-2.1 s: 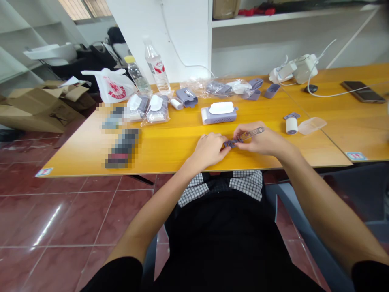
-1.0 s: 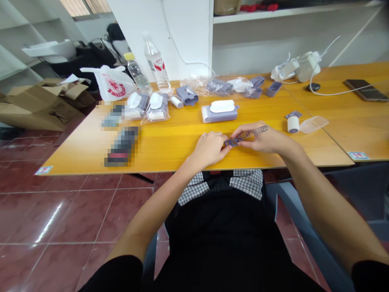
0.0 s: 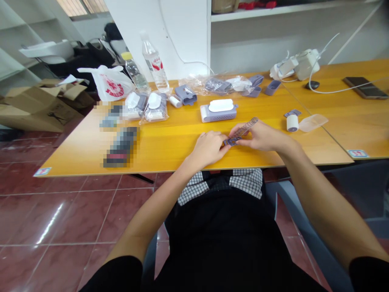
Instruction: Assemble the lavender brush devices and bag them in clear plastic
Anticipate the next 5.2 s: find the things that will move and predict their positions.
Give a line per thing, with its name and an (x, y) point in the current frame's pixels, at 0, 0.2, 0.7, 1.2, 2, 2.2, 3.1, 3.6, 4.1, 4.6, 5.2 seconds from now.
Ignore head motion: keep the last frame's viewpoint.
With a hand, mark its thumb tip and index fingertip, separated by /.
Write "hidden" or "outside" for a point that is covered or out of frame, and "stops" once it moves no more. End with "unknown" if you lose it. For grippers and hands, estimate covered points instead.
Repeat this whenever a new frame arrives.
metal wire spring: (246, 128) (240, 124) (241, 122) (243, 121) (240, 123) (240, 123) (245, 120) (251, 124) (252, 130) (252, 132) (249, 133)
right hand: (235, 142)/(228, 139) (233, 142)/(226, 136) (234, 142)/(229, 136) (234, 142)/(231, 138) (233, 142)/(231, 139) (234, 143)/(231, 140) (233, 141)/(236, 135) (236, 145)/(235, 136) (235, 144)/(231, 141) stops

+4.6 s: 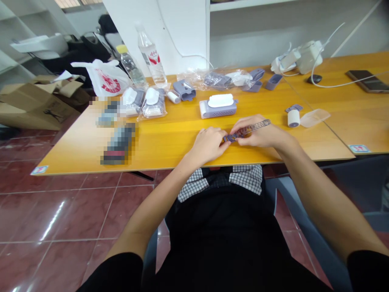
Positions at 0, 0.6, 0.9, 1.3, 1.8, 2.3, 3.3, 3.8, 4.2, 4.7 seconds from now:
metal wire spring: (253, 127) (249, 128) (251, 128) (248, 127) (252, 126) (247, 128) (249, 126) (248, 125) stops

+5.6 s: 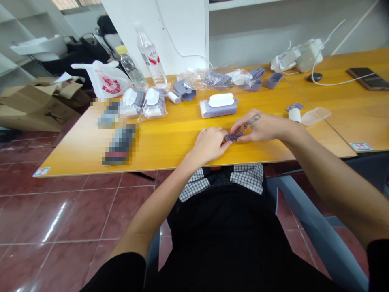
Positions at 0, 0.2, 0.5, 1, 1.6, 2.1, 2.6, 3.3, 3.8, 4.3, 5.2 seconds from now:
metal wire spring: (248, 124) (246, 126) (247, 126) (249, 124) (244, 123) (254, 114) (259, 116) (250, 124) (247, 124) (247, 124) (244, 123)
right hand: (235, 141)/(231, 139) (234, 141)/(230, 140) (235, 140)/(230, 139) (234, 139)/(230, 136) (230, 137)/(233, 137) (238, 134)/(236, 132) (237, 132)/(238, 135) (233, 138)/(236, 137) (231, 139)/(234, 137) (233, 138)/(237, 137) (233, 138)/(233, 139)

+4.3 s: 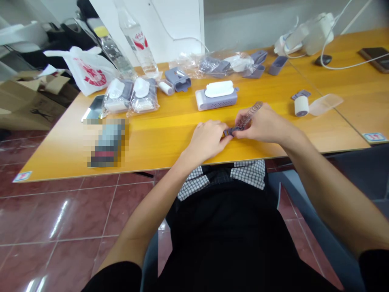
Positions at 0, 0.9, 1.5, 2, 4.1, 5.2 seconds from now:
metal wire spring: (249, 116) (246, 115) (261, 118) (258, 118) (244, 128) (242, 124)
right hand: (233, 133)/(238, 131) (234, 132)/(233, 133) (242, 133)/(234, 132) (236, 134)/(235, 134) stops

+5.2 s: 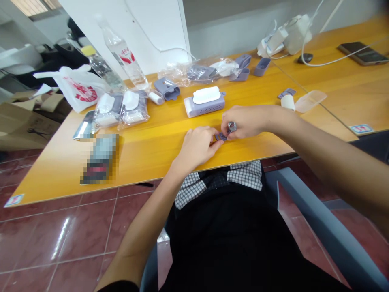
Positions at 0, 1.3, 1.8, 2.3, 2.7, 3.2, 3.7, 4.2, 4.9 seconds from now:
metal wire spring: (231, 127) (232, 123) (234, 122) (233, 119) (242, 114) (242, 117) (243, 117) (237, 115) (236, 112)
right hand: (229, 138)/(228, 140) (229, 135)/(224, 138) (227, 136)/(224, 138) (221, 133)/(220, 134) (226, 137)/(221, 135) (235, 135)/(224, 138) (228, 136)/(223, 135) (224, 136)/(224, 134) (230, 137)/(220, 128)

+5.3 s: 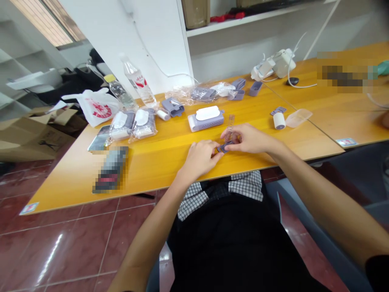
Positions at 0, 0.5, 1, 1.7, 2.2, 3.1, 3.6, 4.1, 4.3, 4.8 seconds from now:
metal wire spring: (230, 129) (246, 122) (237, 129) (240, 115) (247, 108) (247, 108) (247, 108) (247, 108) (247, 108) (218, 133)
small flat lavender plate: (224, 148) (229, 147) (230, 148) (232, 136) (237, 129) (237, 129) (237, 129) (237, 129) (237, 129) (221, 145)
lavender oval brush housing: (237, 95) (237, 95) (237, 95) (237, 95) (237, 95) (240, 99) (234, 100) (247, 118) (249, 117) (264, 90)
left hand: (222, 153)/(221, 151) (221, 153)/(221, 151) (221, 153)/(223, 148) (217, 150)/(218, 144) (217, 150)/(218, 145) (217, 151)/(218, 146) (217, 151)/(218, 146) (226, 150)/(226, 134) (235, 148)/(236, 131) (216, 152)/(219, 149)
right hand: (225, 150)/(221, 141) (231, 135)/(231, 134) (234, 143)/(228, 132) (239, 138)/(236, 135) (250, 127)/(247, 125) (243, 107)/(244, 106) (235, 106)/(233, 93) (246, 122)/(253, 121) (244, 122)/(255, 121) (265, 84)/(246, 97)

